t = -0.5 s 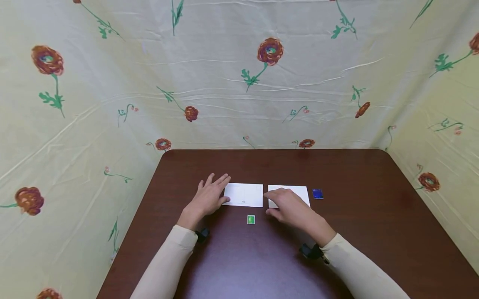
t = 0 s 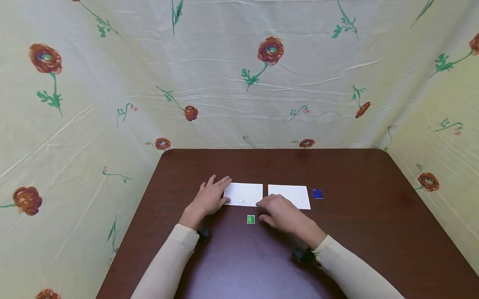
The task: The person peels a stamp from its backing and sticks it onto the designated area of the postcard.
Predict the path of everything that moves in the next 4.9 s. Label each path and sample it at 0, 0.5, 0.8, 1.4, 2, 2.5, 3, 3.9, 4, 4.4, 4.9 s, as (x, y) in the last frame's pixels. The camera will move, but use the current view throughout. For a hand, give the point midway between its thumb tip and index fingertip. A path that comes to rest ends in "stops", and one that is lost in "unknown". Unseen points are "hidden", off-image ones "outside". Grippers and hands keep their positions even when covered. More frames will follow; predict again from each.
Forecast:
green stamp: (251, 219) (251, 219) (251, 219) (251, 219) (251, 218) (252, 220) (252, 218) (250, 213) stops
right hand: (251, 211) (246, 219) (245, 217) (244, 218) (245, 217) (248, 216) (249, 214) (246, 209) stops

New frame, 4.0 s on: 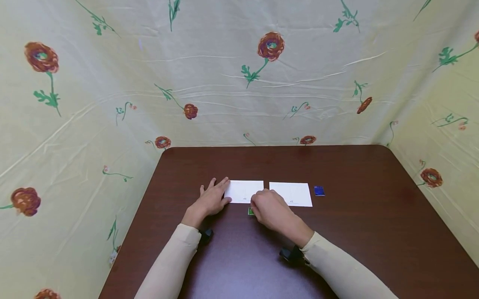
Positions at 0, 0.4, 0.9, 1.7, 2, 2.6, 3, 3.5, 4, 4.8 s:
green stamp: (251, 212) (251, 210) (250, 208) (250, 206) (250, 203) stops
right hand: (247, 208) (247, 206) (246, 205) (247, 202) (247, 200) (245, 200) (246, 198) (245, 200) stops

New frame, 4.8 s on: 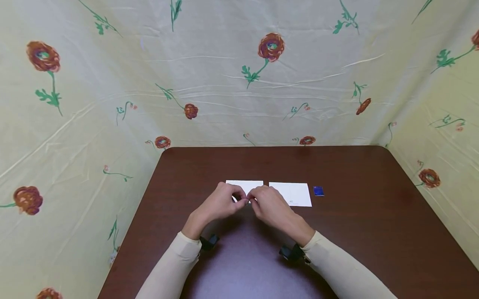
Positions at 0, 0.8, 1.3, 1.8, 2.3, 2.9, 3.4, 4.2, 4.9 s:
small white backing paper: hidden hidden hidden hidden (254, 198) (254, 219) (253, 227) (256, 222) (258, 221)
right hand: (242, 199) (242, 199) (241, 199) (244, 199) (251, 198) (255, 217) (252, 223) (252, 218) (245, 203)

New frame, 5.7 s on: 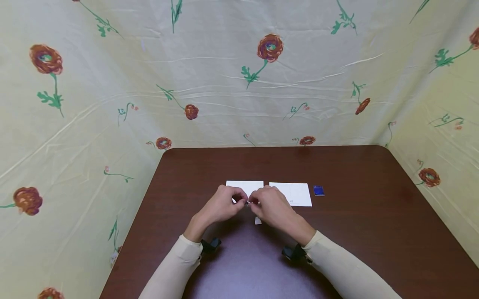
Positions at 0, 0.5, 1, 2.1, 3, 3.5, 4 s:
green stamp: (248, 201) (248, 200) (249, 200) (256, 175) (259, 179) (260, 184) (259, 186)
left hand: (239, 202) (238, 200) (239, 199) (245, 174) (247, 179) (248, 184) (248, 185)

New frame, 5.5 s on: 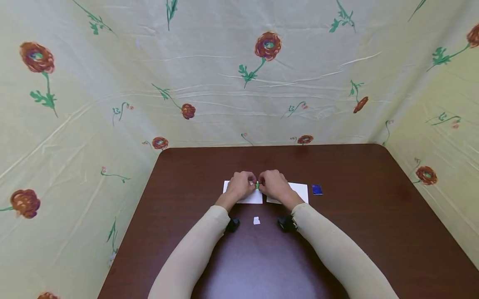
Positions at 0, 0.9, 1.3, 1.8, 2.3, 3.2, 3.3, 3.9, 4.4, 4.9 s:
left hand: (247, 184) (247, 186) (247, 186) (245, 180) (248, 174) (260, 178) (261, 180) (266, 188) (266, 191) (266, 192)
right hand: (253, 185) (252, 186) (252, 186) (255, 181) (261, 176) (276, 174) (278, 175) (290, 177) (297, 178) (306, 182)

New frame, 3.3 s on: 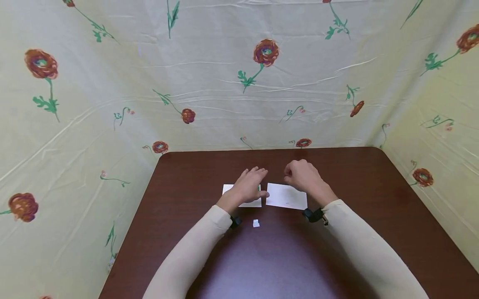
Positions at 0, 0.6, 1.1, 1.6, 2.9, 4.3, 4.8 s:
blue stamp: (316, 193) (316, 193) (316, 193) (316, 193) (314, 191) (298, 193) (293, 193)
left hand: (261, 182) (265, 191) (266, 194) (265, 194) (265, 195) (271, 188) (281, 188)
right hand: (277, 177) (289, 180) (296, 181) (305, 185) (309, 187) (294, 189) (289, 190)

